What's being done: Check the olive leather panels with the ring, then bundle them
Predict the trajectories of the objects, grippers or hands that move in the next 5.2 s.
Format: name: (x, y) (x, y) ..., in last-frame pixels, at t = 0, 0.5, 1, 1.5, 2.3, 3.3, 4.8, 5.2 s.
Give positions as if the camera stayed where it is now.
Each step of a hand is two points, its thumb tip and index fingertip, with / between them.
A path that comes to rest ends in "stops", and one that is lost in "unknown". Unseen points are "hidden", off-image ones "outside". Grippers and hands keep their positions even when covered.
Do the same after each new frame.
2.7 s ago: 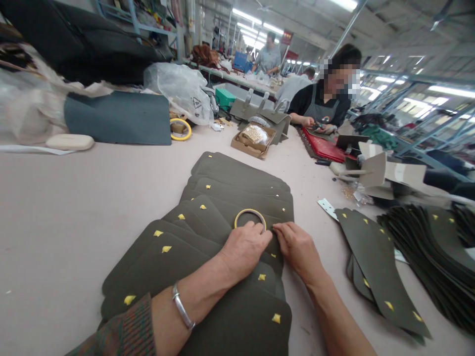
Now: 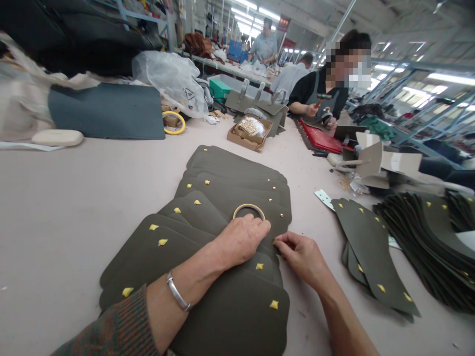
yellow tape roll (ring): (249, 219) (248, 218) (252, 219) (254, 218) (255, 220) (247, 215) (241, 201) (235, 203)
left hand: (258, 234)/(262, 237) (260, 234)/(262, 237) (261, 234)/(266, 236) (268, 234)/(281, 216) (269, 234)/(267, 237) (257, 229)/(258, 232) (249, 215)/(255, 214) (251, 216)/(253, 214)
right hand: (279, 242)/(276, 247) (284, 249)/(278, 248) (277, 242)/(275, 244) (284, 238)/(279, 230) (275, 230)/(274, 234) (285, 227)/(284, 226) (278, 220)/(279, 218) (272, 215)/(276, 208)

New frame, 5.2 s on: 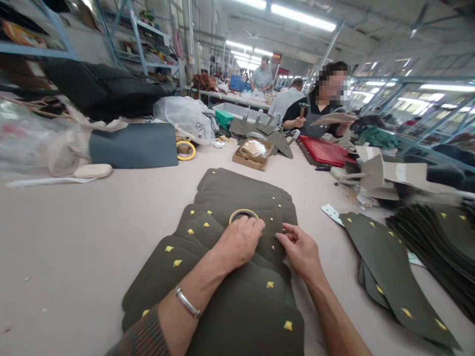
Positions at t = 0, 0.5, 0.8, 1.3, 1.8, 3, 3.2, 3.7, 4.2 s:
yellow tape roll (ring): (243, 222) (255, 230) (257, 230) (256, 231) (258, 233) (254, 234) (255, 233) (260, 232) (261, 234)
left hand: (259, 235)/(261, 232) (265, 242)/(275, 235) (269, 244)/(278, 229) (269, 241)/(268, 247) (272, 247)/(271, 251) (265, 249)/(267, 252) (268, 247)/(269, 250) (275, 244)/(281, 238) (276, 248)/(280, 239)
right hand: (280, 232)/(283, 225) (289, 238)/(284, 234) (280, 244)/(274, 240) (282, 246)/(277, 248) (290, 241)/(289, 245) (285, 250)/(282, 253) (284, 247)/(283, 252) (285, 250)/(283, 249) (284, 248)/(279, 250)

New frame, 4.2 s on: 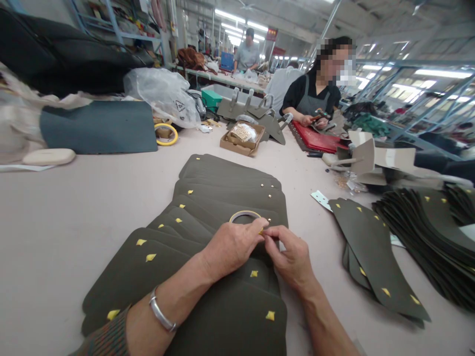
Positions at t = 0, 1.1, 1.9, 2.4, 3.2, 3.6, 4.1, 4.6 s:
left hand: (260, 237)/(265, 228) (252, 239)/(253, 242) (251, 239)/(252, 241) (259, 235)/(265, 230) (257, 234)/(256, 240) (256, 234)/(255, 237) (252, 236)/(254, 240) (252, 237)/(253, 240)
right hand: (269, 237)/(263, 239) (269, 224)/(267, 227) (268, 221)/(266, 221) (273, 233)/(268, 231) (266, 237)/(264, 240) (282, 224)/(282, 226) (273, 224)/(270, 226) (279, 223)/(279, 221)

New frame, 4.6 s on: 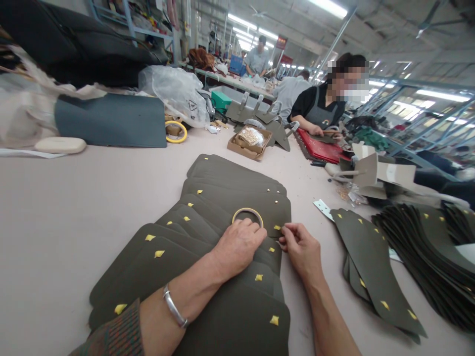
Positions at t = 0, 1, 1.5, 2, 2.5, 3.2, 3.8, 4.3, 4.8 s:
left hand: (257, 240)/(258, 243) (263, 236)/(276, 221) (265, 239)/(268, 234) (266, 236)/(264, 241) (254, 237)/(256, 240) (257, 236)/(257, 239) (263, 240)/(262, 243) stops
right hand: (284, 228)/(283, 227) (284, 234)/(280, 230) (276, 241)/(269, 243) (283, 224)/(282, 227) (276, 222)/(275, 227) (277, 222)/(275, 223) (285, 234)/(282, 228) (278, 254)/(273, 256) (281, 226)/(276, 226)

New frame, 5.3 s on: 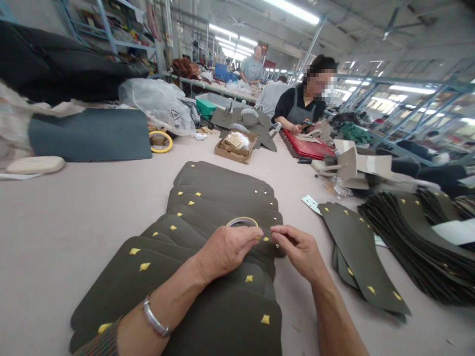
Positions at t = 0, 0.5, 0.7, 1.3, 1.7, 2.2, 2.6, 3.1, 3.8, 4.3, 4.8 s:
left hand: (255, 241)/(264, 234) (255, 244)/(262, 235) (254, 244)/(258, 243) (249, 239)/(248, 244) (245, 241)/(247, 244) (245, 240)/(247, 243) (245, 239)/(246, 244) (247, 239)/(248, 243) (248, 242)/(249, 246) (248, 244)/(249, 247) (253, 240)/(257, 242)
right hand: (275, 235)/(270, 233) (265, 245)/(260, 248) (267, 246)/(262, 250) (284, 240)/(285, 246) (280, 245)/(278, 251) (284, 247)/(282, 248) (281, 247)/(276, 250) (282, 246)/(275, 247) (281, 247)/(277, 250) (280, 247)/(272, 243) (285, 228)/(277, 223)

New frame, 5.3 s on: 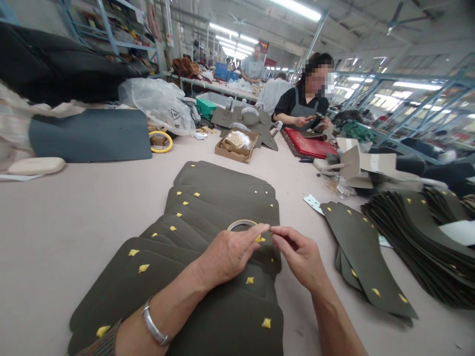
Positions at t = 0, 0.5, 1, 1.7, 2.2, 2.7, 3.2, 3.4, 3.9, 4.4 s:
left hand: (256, 245)/(268, 228) (256, 246)/(260, 241) (255, 240)/(253, 248) (248, 243)/(248, 247) (248, 243)/(249, 247) (252, 244)/(251, 248) (254, 241)/(264, 223) (255, 243)/(263, 222) (253, 241)/(252, 246) (249, 240)/(248, 244)
right hand: (277, 237)/(271, 232) (268, 245)/(262, 248) (260, 240)/(260, 245) (271, 229)/(271, 234) (276, 232)/(274, 236) (271, 230)/(271, 234) (270, 239)/(264, 235) (264, 242)/(257, 239) (263, 244)/(260, 248) (276, 231)/(277, 237)

